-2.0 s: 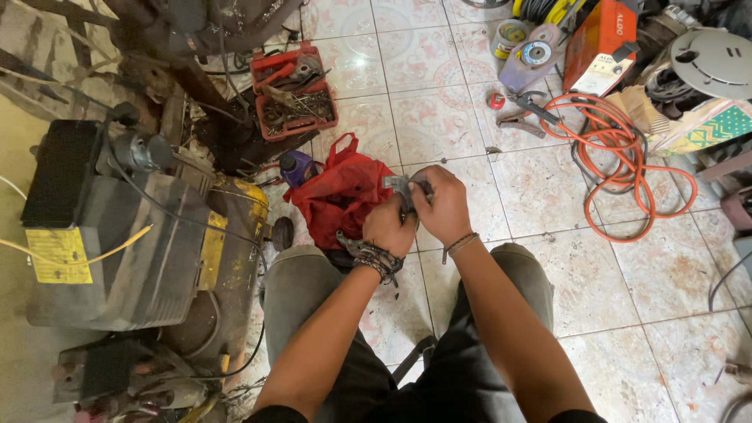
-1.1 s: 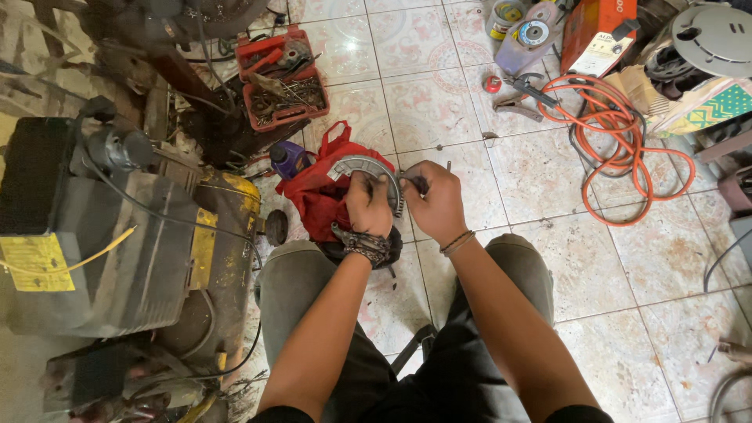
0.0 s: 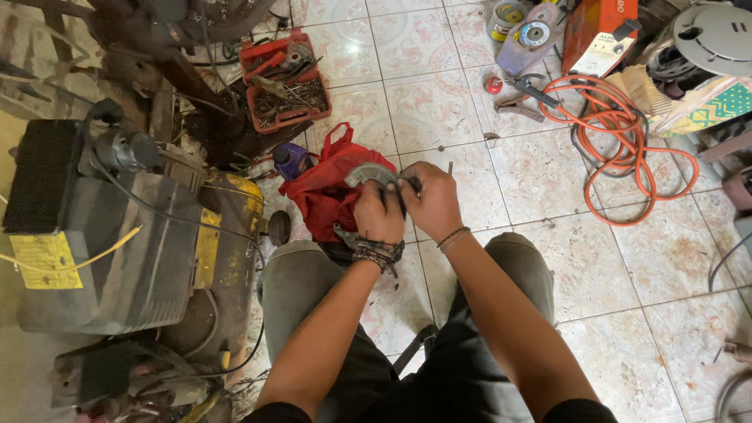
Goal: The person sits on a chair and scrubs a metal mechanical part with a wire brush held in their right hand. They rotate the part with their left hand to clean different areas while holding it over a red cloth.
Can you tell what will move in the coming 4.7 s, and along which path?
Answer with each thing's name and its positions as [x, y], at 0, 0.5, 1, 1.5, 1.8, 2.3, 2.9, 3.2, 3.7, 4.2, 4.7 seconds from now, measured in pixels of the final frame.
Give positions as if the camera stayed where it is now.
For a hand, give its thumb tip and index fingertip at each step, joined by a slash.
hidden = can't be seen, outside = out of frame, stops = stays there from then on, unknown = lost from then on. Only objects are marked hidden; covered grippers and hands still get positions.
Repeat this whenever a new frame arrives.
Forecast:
curved grey metal brake shoe: [381, 174] [388, 175] [383, 176] [365, 176] [354, 172] [363, 174] [375, 182] [375, 184] [376, 181] [379, 180] [382, 180]
small dark scrubbing tool: [409, 183] [411, 179] [408, 180] [391, 181] [422, 160] [395, 187] [395, 180] stops
left hand: [385, 182]/[385, 193] [395, 188]/[393, 197] [391, 193]/[390, 200] [377, 191]/[373, 200] [358, 185]/[361, 198] [367, 188]/[368, 197] [383, 203]/[381, 206] [383, 203]/[382, 207] [384, 201]/[377, 205] [388, 202]/[381, 201] [390, 203]/[385, 205]
right hand: [402, 179]/[404, 180] [405, 175]/[405, 177] [401, 175]/[400, 177] [384, 179]/[387, 178] [417, 156]/[415, 157] [386, 188]/[388, 185] [387, 178]/[388, 177] [389, 177]/[388, 177] [387, 176]/[386, 175] [391, 174]/[391, 174] [391, 177]/[393, 177]

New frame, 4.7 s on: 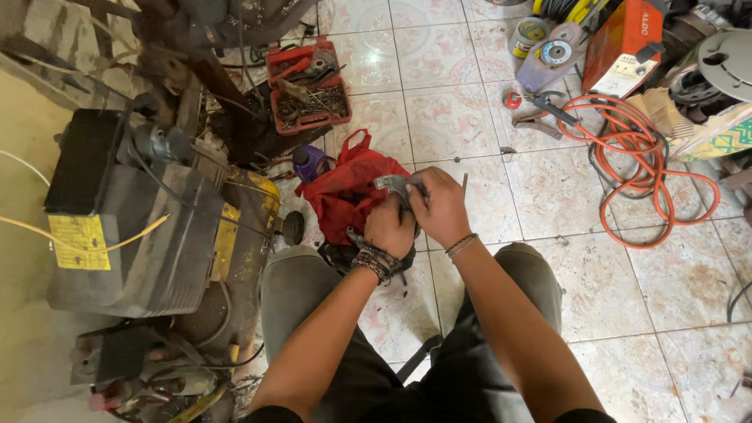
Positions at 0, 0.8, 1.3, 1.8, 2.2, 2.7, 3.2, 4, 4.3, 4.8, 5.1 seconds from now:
curved grey metal brake shoe: [399, 187] [384, 175] [391, 184] [383, 178] [382, 175] [370, 170] stops
small dark scrubbing tool: [417, 186] [416, 193] [418, 189] [412, 195] [407, 198] [434, 175] [403, 204] [418, 186] [420, 185] [403, 203] [411, 200]
left hand: [406, 209]/[400, 211] [386, 190]/[386, 195] [396, 199]/[395, 205] [384, 190]/[384, 198] [386, 190]/[385, 196] [366, 180]/[369, 188] [371, 185]/[372, 191] [371, 186]/[377, 196] [378, 186]/[379, 190] [363, 182]/[369, 188] [370, 184]/[376, 191]
right hand: [410, 184]/[412, 184] [408, 192]/[409, 189] [411, 187]/[412, 185] [405, 190]/[406, 189] [403, 197]/[401, 194] [427, 176]/[426, 176] [393, 200]/[392, 198] [410, 185]/[409, 185] [412, 183]/[410, 185] [393, 202]/[395, 198] [400, 199]/[402, 198]

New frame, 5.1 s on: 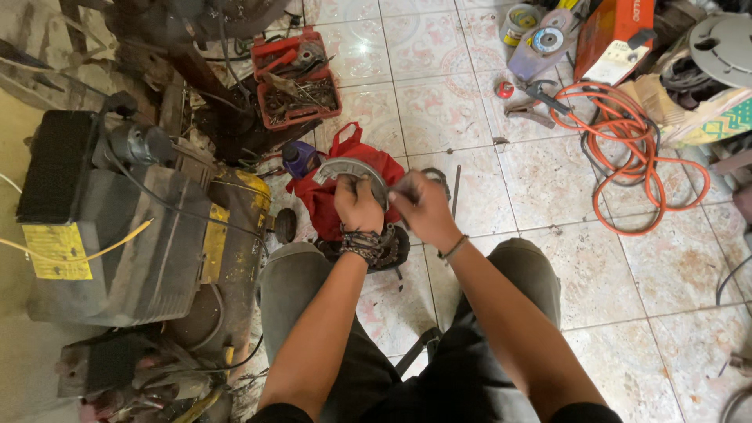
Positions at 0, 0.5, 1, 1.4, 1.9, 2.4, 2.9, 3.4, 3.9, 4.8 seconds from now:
curved grey metal brake shoe: [361, 168] [364, 164] [370, 165] [371, 165] [378, 165] [384, 170] [392, 172] [397, 179] [413, 188] [422, 203]
small dark scrubbing tool: [402, 194] [403, 192] [417, 173] [405, 195] [421, 171] [421, 162] [415, 172] [421, 174] [431, 155] [431, 160]
left hand: [360, 179]/[366, 185] [364, 177]/[369, 185] [368, 176]/[373, 191] [370, 179]/[376, 191] [379, 179]/[379, 189] [384, 185]/[387, 189] [395, 185]/[396, 194] [401, 189]/[398, 194] [415, 201]/[412, 200] [419, 214]/[418, 225]
right hand: [391, 193]/[393, 192] [390, 197]/[395, 195] [406, 173]/[406, 174] [392, 194]/[398, 193] [410, 172]/[412, 176] [413, 163]/[416, 164] [407, 171]/[409, 173] [408, 177]/[411, 178] [421, 157]/[422, 160] [419, 164]/[420, 166]

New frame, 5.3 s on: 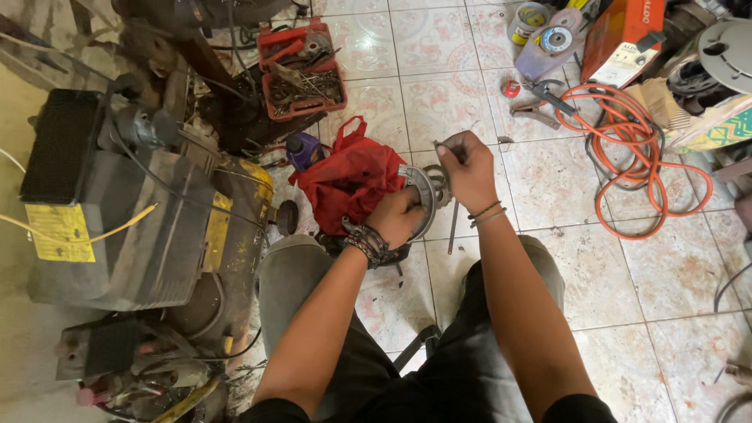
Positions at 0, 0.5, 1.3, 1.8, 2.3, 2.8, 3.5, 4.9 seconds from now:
curved grey metal brake shoe: [427, 193] [413, 179] [386, 162] [375, 159] [371, 161] [364, 161] [375, 163] [411, 173]
small dark scrubbing tool: [450, 146] [431, 163] [419, 173] [426, 162] [410, 178] [402, 193] [423, 164] [449, 145]
left hand: [424, 204]/[422, 211] [416, 191]/[414, 195] [388, 176]/[388, 181] [368, 170]/[374, 183] [365, 172]/[371, 176] [367, 175]/[369, 183] [377, 174]/[378, 188] [412, 182]/[406, 186]
right hand: [443, 147]/[444, 150] [422, 165]/[426, 166] [408, 173]/[411, 172] [420, 160]/[421, 162] [402, 174]/[404, 176] [388, 191]/[392, 190] [415, 164]/[418, 168] [442, 146]/[440, 151]

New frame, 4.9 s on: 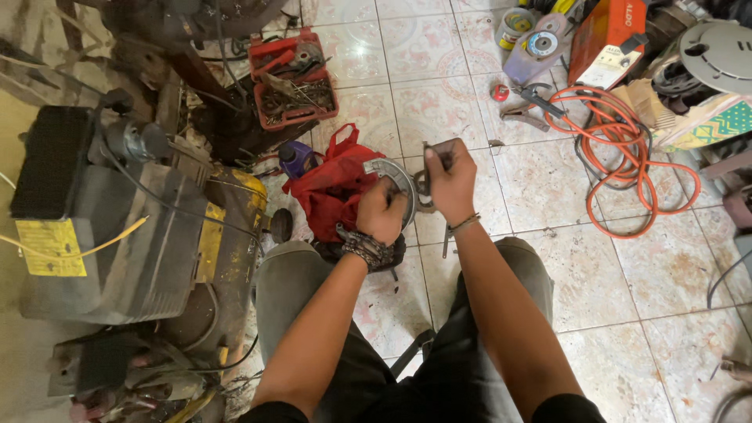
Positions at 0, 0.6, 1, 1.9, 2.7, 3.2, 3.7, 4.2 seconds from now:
curved grey metal brake shoe: [403, 179] [420, 190] [418, 192] [410, 185] [407, 197] [394, 192] [409, 195] [409, 200]
small dark scrubbing tool: [438, 150] [444, 143] [429, 167] [429, 175] [421, 182] [432, 177] [428, 187] [432, 183]
left hand: [404, 188]/[398, 191] [420, 204]/[413, 204] [421, 206]/[410, 208] [415, 203]/[407, 205] [411, 206]/[402, 201] [398, 184]/[398, 185] [406, 193]/[409, 194] [408, 194]/[412, 202]
right hand: [431, 151]/[430, 157] [439, 142]/[441, 147] [416, 171]/[422, 168] [421, 175]/[426, 175] [412, 183]/[414, 184] [423, 179]/[422, 180] [422, 191]/[428, 184] [428, 187]/[431, 185]

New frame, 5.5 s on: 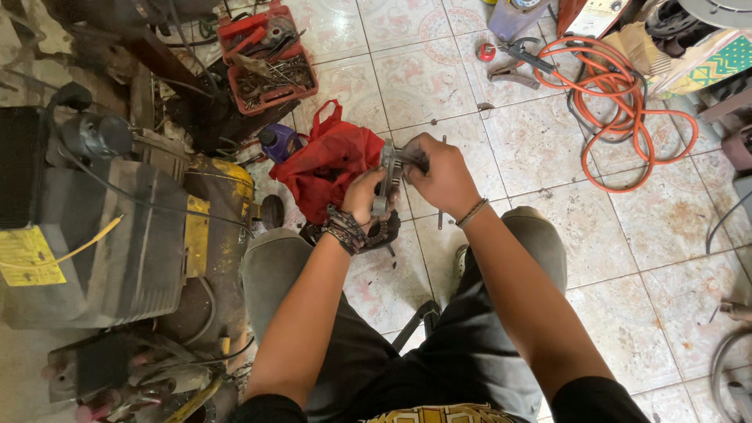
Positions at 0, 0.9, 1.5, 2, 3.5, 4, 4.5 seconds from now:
small dark scrubbing tool: [411, 159] [402, 172] [412, 157] [413, 160] [405, 177] [416, 161] [403, 165]
left hand: [384, 168]/[391, 170] [379, 160]/[376, 160] [396, 173]/[397, 167] [381, 171]/[378, 160] [385, 173]/[383, 166] [379, 171]/[394, 181] [379, 170]/[395, 177]
right hand: [409, 165]/[407, 152] [393, 171]/[391, 163] [404, 162]/[411, 161] [404, 164]/[407, 166] [399, 177]/[408, 182] [408, 163]/[410, 166] [400, 168]/[403, 161]

